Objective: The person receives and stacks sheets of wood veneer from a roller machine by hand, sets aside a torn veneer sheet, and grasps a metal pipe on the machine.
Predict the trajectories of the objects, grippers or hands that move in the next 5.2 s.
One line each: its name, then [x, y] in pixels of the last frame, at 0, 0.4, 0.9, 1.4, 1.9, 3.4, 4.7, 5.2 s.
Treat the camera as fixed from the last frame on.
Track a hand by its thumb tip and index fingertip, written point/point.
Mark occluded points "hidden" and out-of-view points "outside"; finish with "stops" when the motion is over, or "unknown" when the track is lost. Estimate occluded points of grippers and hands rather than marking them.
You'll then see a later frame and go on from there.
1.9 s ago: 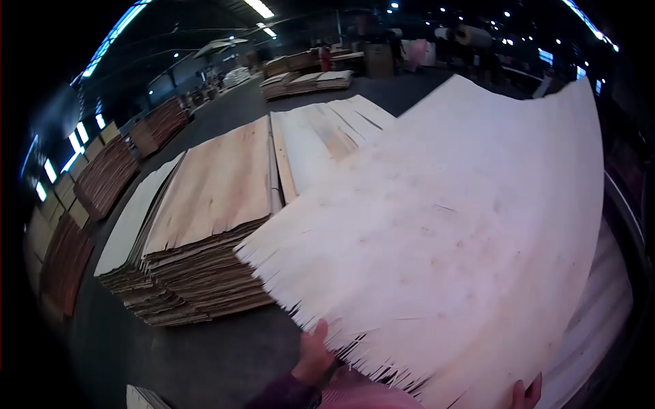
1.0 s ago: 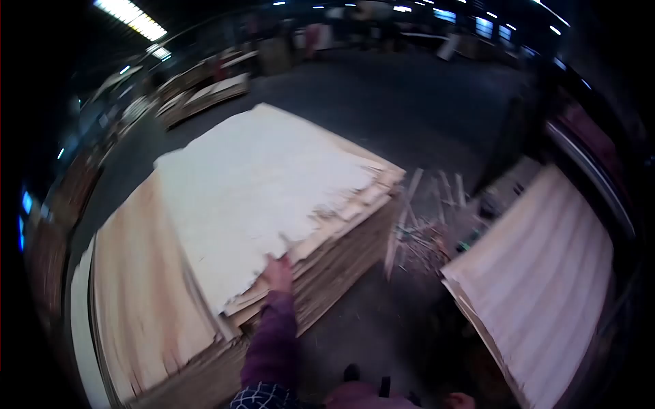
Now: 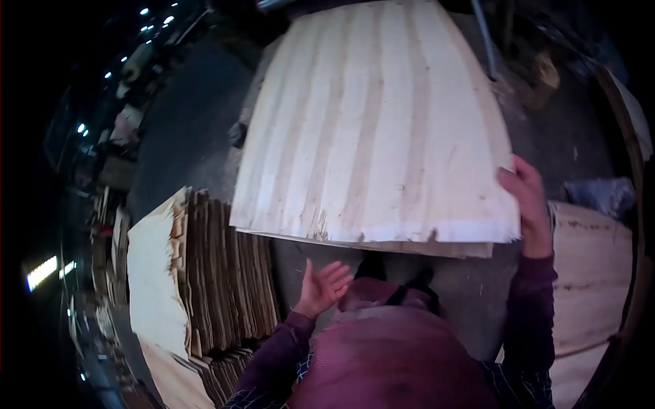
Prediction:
striped veneer sheet: [374, 133] [331, 122] [337, 53] [342, 33] [311, 16] hidden hidden hidden
veneer sheet with long brown streaks: hidden hidden [361, 205] [372, 151] [319, 115] [358, 26] outside hidden
veneer sheet with brown knots: hidden hidden hidden hidden hidden [385, 160] [365, 64] [354, 31]
left hand: [301, 258]/[328, 256] [289, 215]/[299, 209] [301, 160]/[311, 155] [320, 99]/[328, 101] [287, 250]/[319, 250] [325, 89]/[334, 87] [314, 231]/[326, 227] [328, 146]/[339, 142]
right hand: [498, 177]/[491, 162] [495, 202]/[492, 188] [488, 130]/[489, 118] [473, 211]/[484, 198] [464, 160]/[455, 149] [473, 229]/[483, 215] [516, 190]/[507, 180] [487, 194]/[495, 180]

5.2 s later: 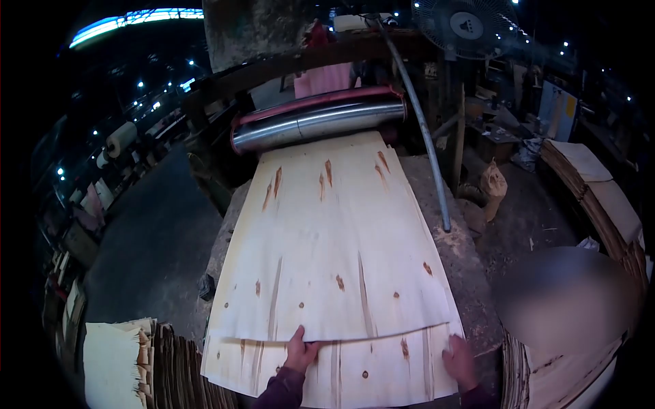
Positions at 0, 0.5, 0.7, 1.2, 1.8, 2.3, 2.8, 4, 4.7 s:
veneer sheet with brown knots: [327, 240] [353, 207] [353, 207] [353, 207] [353, 207] hidden hidden hidden hidden
veneer sheet with knots and streaks: [353, 368] [358, 331] [350, 312] [331, 295] [333, 284] [324, 231] [327, 201] [327, 201] hidden
plain cream veneer sheet: hidden hidden hidden hidden hidden [351, 359] [349, 318] [331, 275] [332, 214]
pale veneer sheet with a center split: hidden hidden hidden hidden hidden hidden hidden [378, 398] [351, 335]
left hand: [299, 326]/[309, 321] [317, 293]/[324, 296] [312, 363]/[322, 364] [298, 402]/[307, 404] outside [308, 307]/[314, 308] [319, 326]/[329, 330] [305, 385]/[314, 382] [300, 281]/[310, 282]
right hand: [448, 352]/[454, 338] [452, 366]/[458, 355] [446, 361]/[453, 351] [452, 335]/[448, 326] [455, 367]/[449, 356] [430, 374]/[439, 357] [447, 369]/[452, 363] [462, 329]/[459, 317] [449, 371]/[456, 364]

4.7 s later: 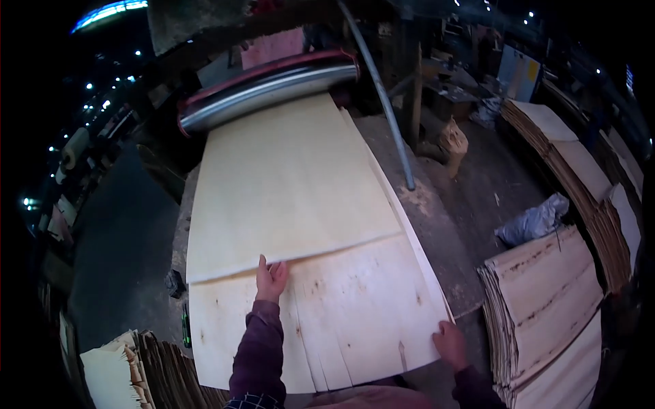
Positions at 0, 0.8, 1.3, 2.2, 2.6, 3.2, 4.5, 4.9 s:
plain cream veneer sheet: [287, 184] [214, 165] [214, 165] hidden hidden hidden hidden hidden
pale veneer sheet with a center split: [327, 312] [301, 295] [291, 273] [296, 184] [285, 155] [285, 155] hidden hidden
veneer sheet with two tan bands: hidden hidden hidden [332, 308] [312, 291] [298, 289] [267, 180] [267, 180]
veneer sheet with a brown-streaked end: hidden hidden hidden hidden hidden hidden [321, 302] [309, 277]
left hand: [265, 261]/[275, 261] [251, 389]/[267, 376] [286, 398]/[292, 404] [265, 263]/[274, 264] [283, 382]/[297, 382] [277, 391]/[283, 382] [281, 281]/[289, 279] [279, 385]/[288, 387]
right hand: [436, 336]/[442, 328] [442, 319]/[429, 308] [439, 318]/[428, 302] [432, 328]/[437, 319] [418, 315]/[411, 309] [446, 306]/[433, 294] [443, 315]/[445, 305] [437, 310]/[443, 300]

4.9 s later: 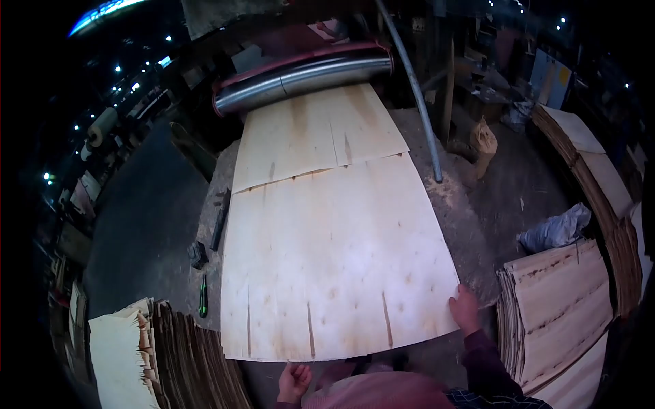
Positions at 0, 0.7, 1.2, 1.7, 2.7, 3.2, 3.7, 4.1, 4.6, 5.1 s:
veneer sheet with a brown-streaked end: [333, 256] [325, 221] [326, 222] [330, 222] [311, 215] stops
left hand: [288, 361]/[297, 364] [290, 362]/[300, 362] [305, 355]/[310, 366] [280, 343]/[293, 350] [296, 369]/[301, 372] [384, 315]/[385, 318] [402, 304]/[401, 291] [416, 349]/[408, 338] [409, 322]/[394, 308] [410, 288]/[390, 280]
right hand: [453, 300]/[459, 291] [447, 300]/[443, 294] [453, 295]/[458, 291] [446, 250]/[450, 242] [494, 336]/[496, 340] outside outside outside [471, 401]/[471, 399] [506, 245]/[505, 241]

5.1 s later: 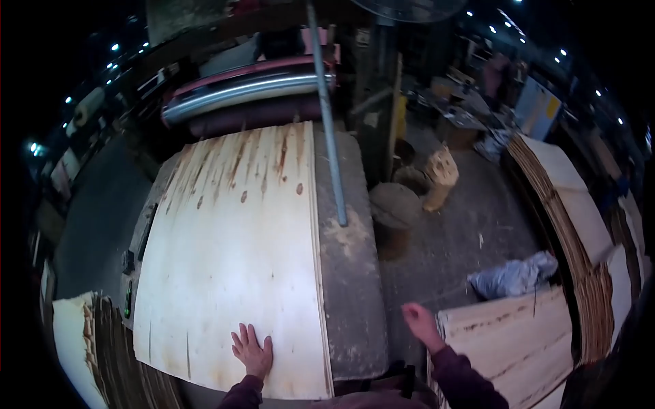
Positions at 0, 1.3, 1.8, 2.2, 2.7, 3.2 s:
long gray metal pipe: [326, 112] [321, 63] [322, 57] [323, 51] [324, 45] [325, 38]
left hand: [268, 341]/[250, 328] [343, 63]/[343, 69] unknown
right hand: [403, 317]/[403, 310] [410, 143]/[409, 152] unknown

